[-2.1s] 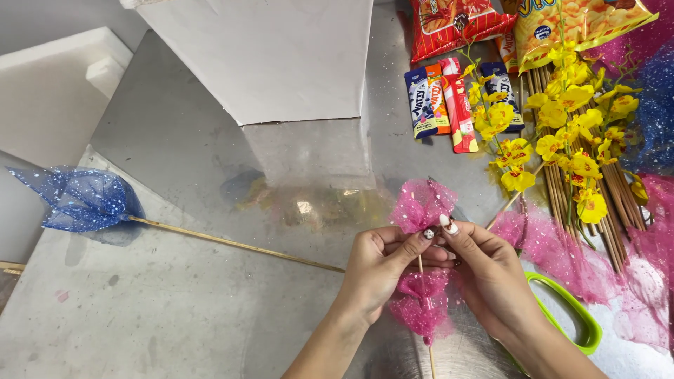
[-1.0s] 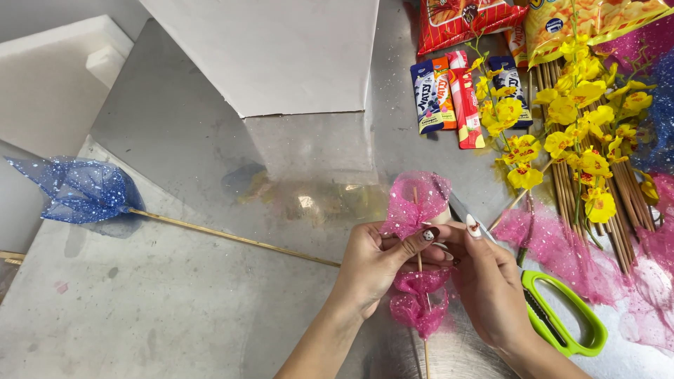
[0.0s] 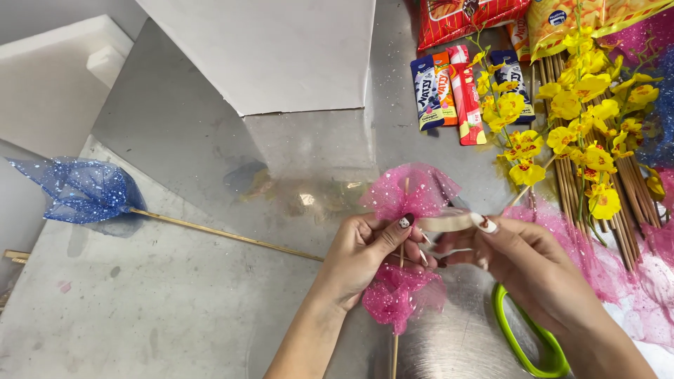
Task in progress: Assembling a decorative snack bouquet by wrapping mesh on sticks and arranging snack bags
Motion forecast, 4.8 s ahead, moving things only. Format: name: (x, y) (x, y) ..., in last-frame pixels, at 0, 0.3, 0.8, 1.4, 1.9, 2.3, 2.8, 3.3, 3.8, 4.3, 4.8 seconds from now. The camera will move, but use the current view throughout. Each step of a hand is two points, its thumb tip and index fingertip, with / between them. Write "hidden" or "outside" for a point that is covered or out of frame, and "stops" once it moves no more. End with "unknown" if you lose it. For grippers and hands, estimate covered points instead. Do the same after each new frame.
wooden stick with pink mesh tufts: (402, 258) (402, 262) (405, 270) (432, 297) (452, 344) (481, 364) (490, 330) (478, 316) (467, 302) (461, 294) (457, 291)
roll of clear tape: (445, 222) (448, 230) (455, 241) (465, 257) (472, 269) (486, 300) (476, 285) (569, 301) (548, 330) (549, 322) (560, 314)
left hand: (410, 226)/(421, 236) (416, 227)/(423, 247) (423, 238)/(426, 263) (446, 274)/(441, 302) (490, 335)/(484, 353) (511, 355)/(508, 360) (487, 313)/(509, 340) (502, 285)/(503, 316) (480, 273)/(478, 302) (469, 267)/(458, 291) (466, 263)/(460, 289)
right hand: (480, 230)/(461, 251) (477, 233)/(461, 199) (467, 262)/(443, 229) (489, 269)/(459, 228) (474, 258)/(452, 262) (492, 289)/(463, 292) (482, 279)/(460, 286) (523, 321)/(506, 299) (529, 334)/(516, 294) (525, 326)/(506, 272) (541, 320)/(533, 261)

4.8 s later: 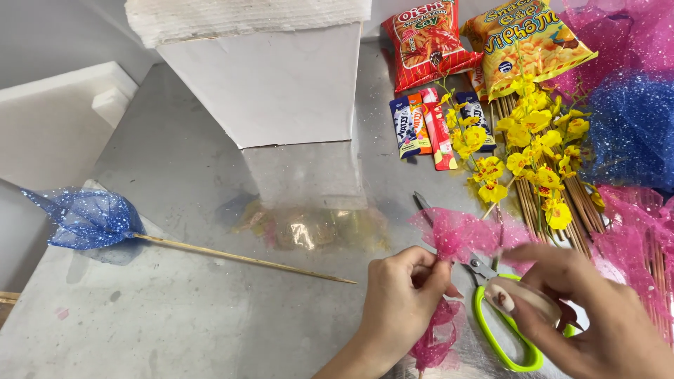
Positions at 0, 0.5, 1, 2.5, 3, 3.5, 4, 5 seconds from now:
wooden stick with pink mesh tufts: (441, 288) (442, 288) (442, 292) (436, 303) (435, 288) (414, 269) (419, 280) (436, 303)
roll of clear tape: (526, 301) (522, 310) (523, 294) (536, 307) (514, 298) (487, 299) hidden hidden
left hand: (448, 264)/(444, 286) (449, 264)/(443, 285) (457, 273)/(445, 290) (461, 299)/(451, 303) (453, 266)/(449, 278) (431, 239)/(430, 262) (431, 254)/(430, 276) (448, 284)/(441, 299)
right hand: (512, 308)/(501, 258) (504, 310)/(468, 258) (499, 298)/(463, 260) (514, 313)/(472, 283) (494, 304)/(464, 250) (462, 290)/(457, 266) (481, 290)/(448, 266) (495, 312)/(467, 277)

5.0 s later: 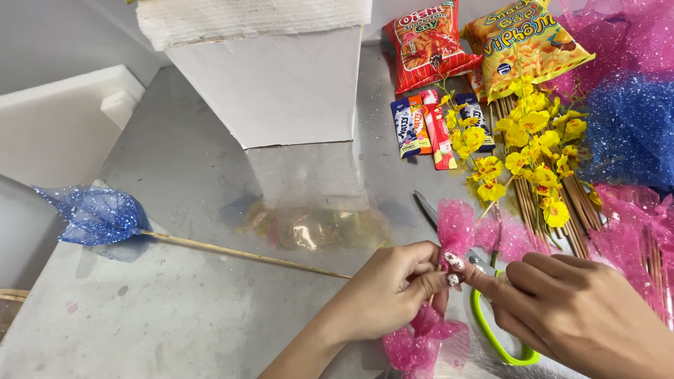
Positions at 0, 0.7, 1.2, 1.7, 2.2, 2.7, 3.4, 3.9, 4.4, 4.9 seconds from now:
wooden stick with pink mesh tufts: (434, 295) (432, 296) (427, 293) (424, 293) (432, 290) (466, 295) (447, 318) (444, 300) (429, 291) (447, 317)
roll of clear tape: hidden hidden hidden (520, 292) (522, 294) (526, 287) (522, 302) (510, 294) (504, 297) (482, 296)
left hand: (446, 276)/(439, 290) (436, 275)/(439, 268) (452, 273)/(452, 271) (445, 269)/(444, 276) (451, 256)/(454, 271) (463, 264)/(473, 278) (477, 313)/(485, 313) (459, 286)/(460, 278) (441, 262)/(441, 265) (460, 292)/(463, 292)
right hand: (491, 304)/(464, 270) (495, 308)/(458, 269) (495, 309)/(455, 275) (529, 330)/(497, 287) (512, 311)/(481, 283) (504, 311)/(474, 273) (503, 330)/(460, 293) (511, 321)/(479, 288) (509, 337)/(495, 288) (495, 321)/(485, 302)

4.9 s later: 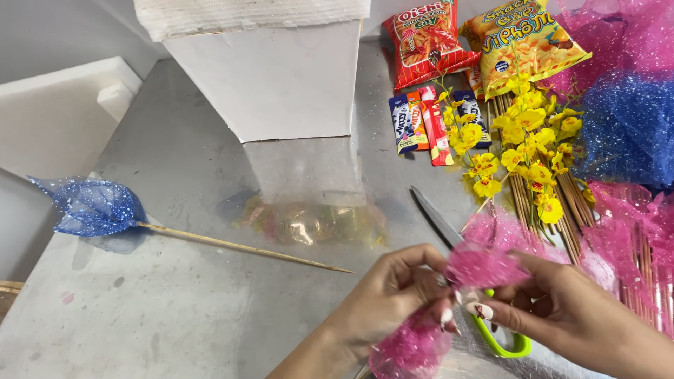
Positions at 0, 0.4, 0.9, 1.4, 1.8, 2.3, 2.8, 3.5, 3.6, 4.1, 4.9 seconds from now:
wooden stick with pink mesh tufts: (437, 305) (440, 327) (447, 338) (468, 353) (464, 334) (442, 305) (437, 278) (432, 265) (432, 266) (427, 264) (415, 275)
roll of clear tape: (473, 286) (461, 286) (446, 271) (432, 256) (425, 270) (467, 242) (488, 254) (503, 286) (503, 288) (512, 283) (511, 287)
left hand: (451, 281)/(453, 281) (460, 302)/(454, 310) (472, 312)/(467, 314) (493, 332)/(486, 348) (484, 310)/(478, 317) (458, 279)/(454, 289) (443, 253)/(440, 260) (433, 242)/(428, 247) (435, 243)/(430, 247) (440, 241)/(433, 243) (432, 253)/(444, 256)
right hand: (485, 311)/(476, 292) (491, 298)/(487, 291) (471, 255)/(454, 266) (440, 281)/(436, 246) (443, 297)/(429, 263) (500, 265)/(483, 221) (508, 290)/(498, 223) (473, 282)/(453, 243) (473, 284)/(453, 243) (481, 281)/(461, 230) (488, 286)/(434, 234)

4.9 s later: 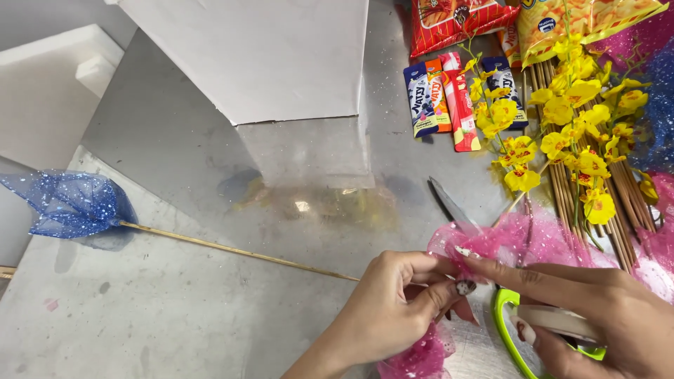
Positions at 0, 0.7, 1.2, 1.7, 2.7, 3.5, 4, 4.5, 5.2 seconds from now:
wooden stick with pink mesh tufts: (438, 311) (446, 331) (428, 303) (392, 293) (380, 278) (359, 261) stops
roll of clear tape: (558, 322) (574, 338) (509, 342) (472, 318) (412, 272) stops
green-handled scissors: (501, 276) (501, 276) (501, 276) (501, 276) (503, 270) (537, 259) (526, 239) (518, 236) (524, 236)
left hand: (461, 284)/(476, 287) (468, 313)/(475, 308) (453, 281)/(460, 281) (423, 263)/(423, 280) (400, 249)/(398, 269) (376, 237)/(372, 260) (373, 234)/(369, 259) (374, 237)/(368, 260) (382, 238)/(370, 261)
right hand: (531, 325)/(462, 255) (543, 343)/(466, 265) (499, 333)/(455, 268) (456, 328)/(470, 269) (538, 343)/(561, 314) (585, 307)/(623, 266) (584, 286)/(612, 237) (576, 276)/(599, 229) (582, 267)/(581, 231)

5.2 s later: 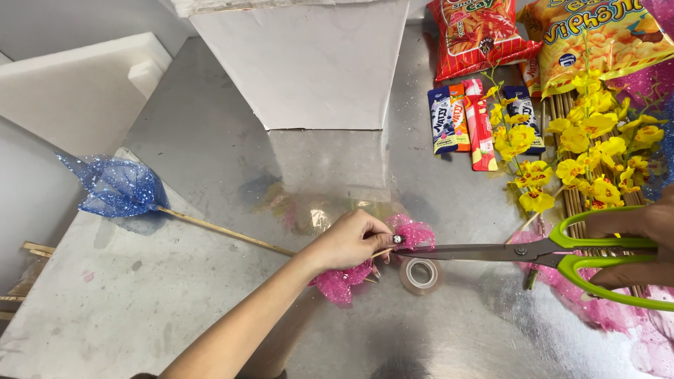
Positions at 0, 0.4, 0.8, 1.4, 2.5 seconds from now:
wooden stick with pink mesh tufts: (374, 256) (364, 238) (380, 254) (421, 287) (432, 294)
green-handled scissors: (535, 252) (549, 247) (517, 238) (491, 251) (509, 295)
left hand: (399, 239)/(386, 260) (383, 212)/(391, 224) (391, 218)/(412, 223) (425, 255)/(443, 244) (439, 275)/(438, 251)
right hand: (590, 286)/(591, 251) (598, 281)/(627, 268) (535, 275)/(566, 255) (499, 282)/(534, 267) outside

